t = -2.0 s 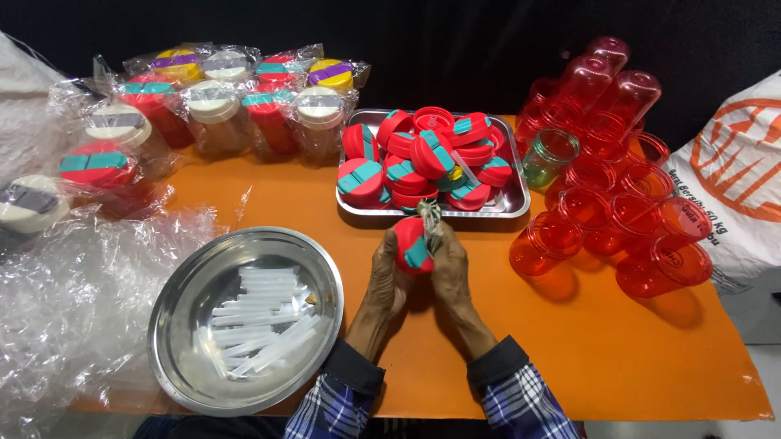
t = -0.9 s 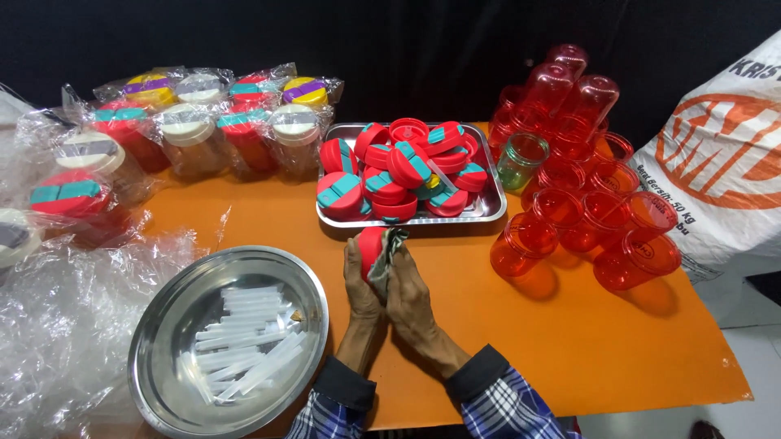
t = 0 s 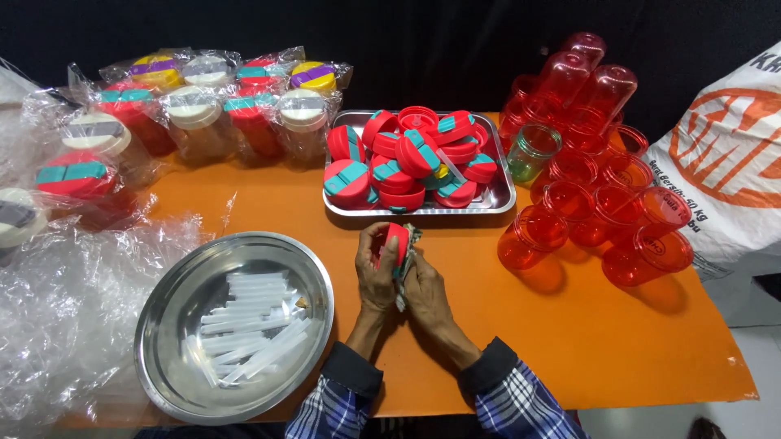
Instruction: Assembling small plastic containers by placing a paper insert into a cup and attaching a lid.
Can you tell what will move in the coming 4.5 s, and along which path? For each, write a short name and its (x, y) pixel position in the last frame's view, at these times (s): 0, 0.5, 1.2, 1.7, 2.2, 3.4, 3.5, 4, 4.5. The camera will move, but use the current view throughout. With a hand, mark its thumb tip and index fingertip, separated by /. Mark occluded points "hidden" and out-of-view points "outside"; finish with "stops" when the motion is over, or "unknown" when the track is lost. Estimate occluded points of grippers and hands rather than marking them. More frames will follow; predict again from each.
red lid with teal flaps: (397, 248) (416, 258) (416, 263) (407, 267) (407, 267) (407, 267) (407, 267) (401, 248) (398, 246)
green and white patterned cloth: (406, 260) (491, 307) (531, 311) (541, 315) stops
translucent white straw: hidden hidden hidden hidden hidden (386, 219) (424, 209) (416, 231) (410, 230)
left hand: (396, 239)/(391, 223) (445, 270)/(411, 235) (452, 283)/(409, 237) (384, 304)/(382, 299) (267, 330)/(252, 281) (405, 310)/(386, 274) (439, 311)/(401, 259) (420, 263)/(400, 231) (405, 252)/(403, 239)
right hand: (412, 266)/(396, 269) (491, 312)/(496, 286) (545, 320)/(564, 300) (481, 324)/(477, 308) (285, 292)/(268, 282) (387, 225)/(385, 217) (418, 221)/(418, 208) (412, 232)/(414, 223) (403, 237)/(402, 229)

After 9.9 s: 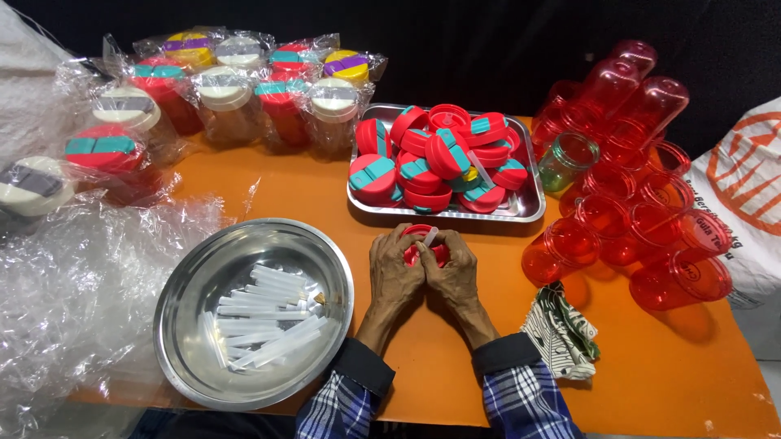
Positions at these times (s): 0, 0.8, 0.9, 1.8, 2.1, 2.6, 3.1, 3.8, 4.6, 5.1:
red lid with teal flaps: (425, 246) (425, 246) (425, 247) (406, 249) (403, 247) (408, 249) (407, 247) (410, 245) (413, 255) (406, 245)
green and white patterned cloth: (561, 333) (561, 333) (561, 333) (437, 307) (477, 239) (434, 214) (429, 221) (431, 221) (440, 233) (436, 240)
translucent white straw: (430, 237) (428, 235) (427, 236) (407, 219) (406, 213) (417, 233) (433, 231) (456, 229) (438, 249) (432, 231)
left hand: (425, 251)/(426, 240) (436, 282)/(410, 223) (433, 277)/(408, 223) (419, 257)/(390, 223) (405, 243)/(393, 226) (417, 248)/(400, 227) (420, 249)/(396, 225) (418, 242)/(394, 217) (385, 228)/(416, 239) (396, 234)/(396, 225)
right hand: (417, 244)/(429, 239) (427, 282)/(427, 263) (420, 292)/(426, 284) (448, 337)/(438, 324) (471, 239)/(471, 236) (453, 239)/(437, 229) (443, 251)/(435, 235) (448, 254)/(437, 238) (448, 246)/(438, 231) (438, 245)/(432, 235)

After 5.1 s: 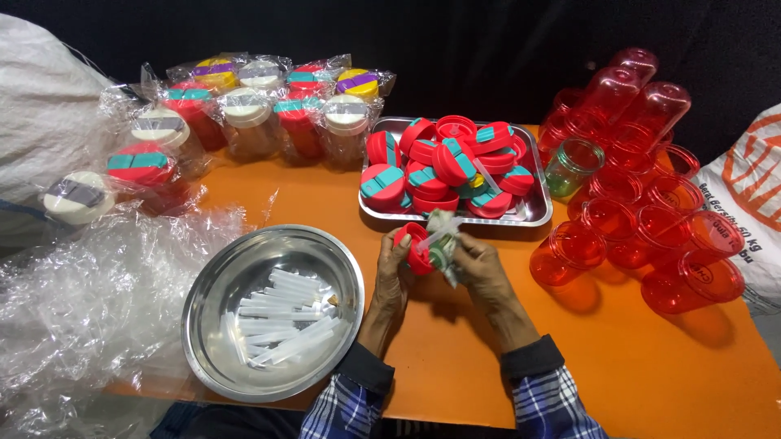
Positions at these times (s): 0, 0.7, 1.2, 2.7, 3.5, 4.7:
red lid with teal flaps: (415, 249) (419, 248) (413, 261) (429, 248) (427, 260) (419, 251)
green and white patterned cloth: (443, 243) (455, 216) (419, 245) (467, 225) (414, 239) (434, 233)
translucent white straw: (439, 235) (436, 240) (438, 226) (456, 232) (451, 219) (445, 249)
left hand: (405, 237)/(405, 230) (433, 251)/(406, 229) (384, 232)/(419, 240) (430, 251)/(414, 229) (398, 235)/(424, 237) (400, 230)/(421, 224)
right hand: (444, 248)/(439, 238) (464, 247)/(447, 229) (444, 255)/(425, 252) (469, 231)/(467, 225) (444, 252)/(424, 244) (443, 258)/(438, 248)

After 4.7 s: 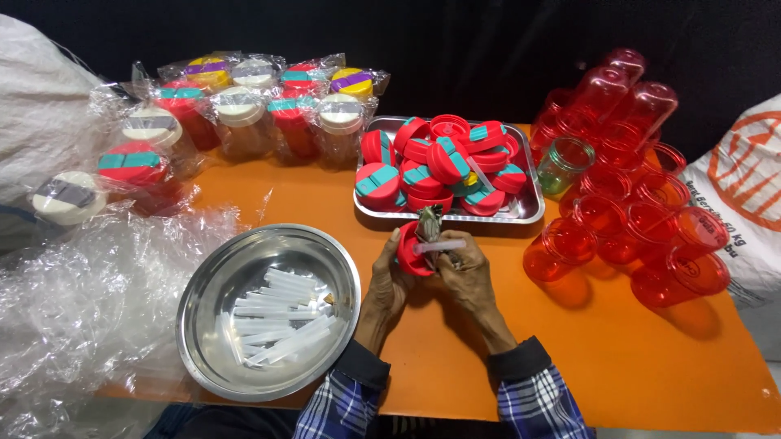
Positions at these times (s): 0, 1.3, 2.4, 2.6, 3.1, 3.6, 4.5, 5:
red lid with teal flaps: (415, 249) (400, 246) (424, 217) (428, 224) (436, 235) (433, 237) (425, 243) (422, 237)
green and white patterned cloth: (430, 230) (519, 334) stops
transparent red cup: (558, 250) (558, 250) (444, 259) (437, 258) (443, 267) (432, 262) (421, 263) (419, 262)
left hand: (396, 228)/(416, 222) (385, 236)/(395, 238) (458, 244)/(399, 174) (457, 247)/(419, 188) (459, 255)/(438, 207) (464, 275)/(401, 208) (449, 263)/(411, 226) (448, 266)/(411, 230)
right hand: (438, 255)/(434, 245) (539, 266)/(603, 249) (425, 272)/(466, 224) (420, 264)/(457, 228) (424, 269)/(454, 229) (430, 277)/(461, 222) (453, 264)/(402, 229) (423, 248)/(436, 214)

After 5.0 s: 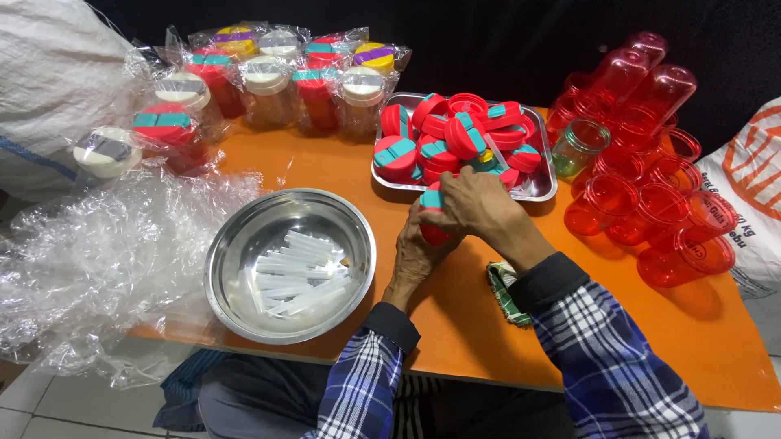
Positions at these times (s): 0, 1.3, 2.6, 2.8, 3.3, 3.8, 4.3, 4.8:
red lid with teal flaps: (437, 209) (445, 207) (445, 207) (447, 206) (448, 207) (449, 205) (456, 206) (461, 204)
green and white patterned cloth: (509, 294) (509, 294) (509, 294) (509, 294) (572, 293) (561, 283) stops
transparent red cup: (433, 232) (437, 230) (439, 231) (442, 231) (441, 232) (443, 231) (451, 231) (455, 229)
right hand: (437, 219)/(452, 187) (427, 248)/(429, 168) (432, 244)/(440, 173) (441, 246)/(475, 181) (502, 292)/(520, 259) (440, 245)/(470, 205) (433, 245)/(462, 206) (439, 238)/(468, 207)

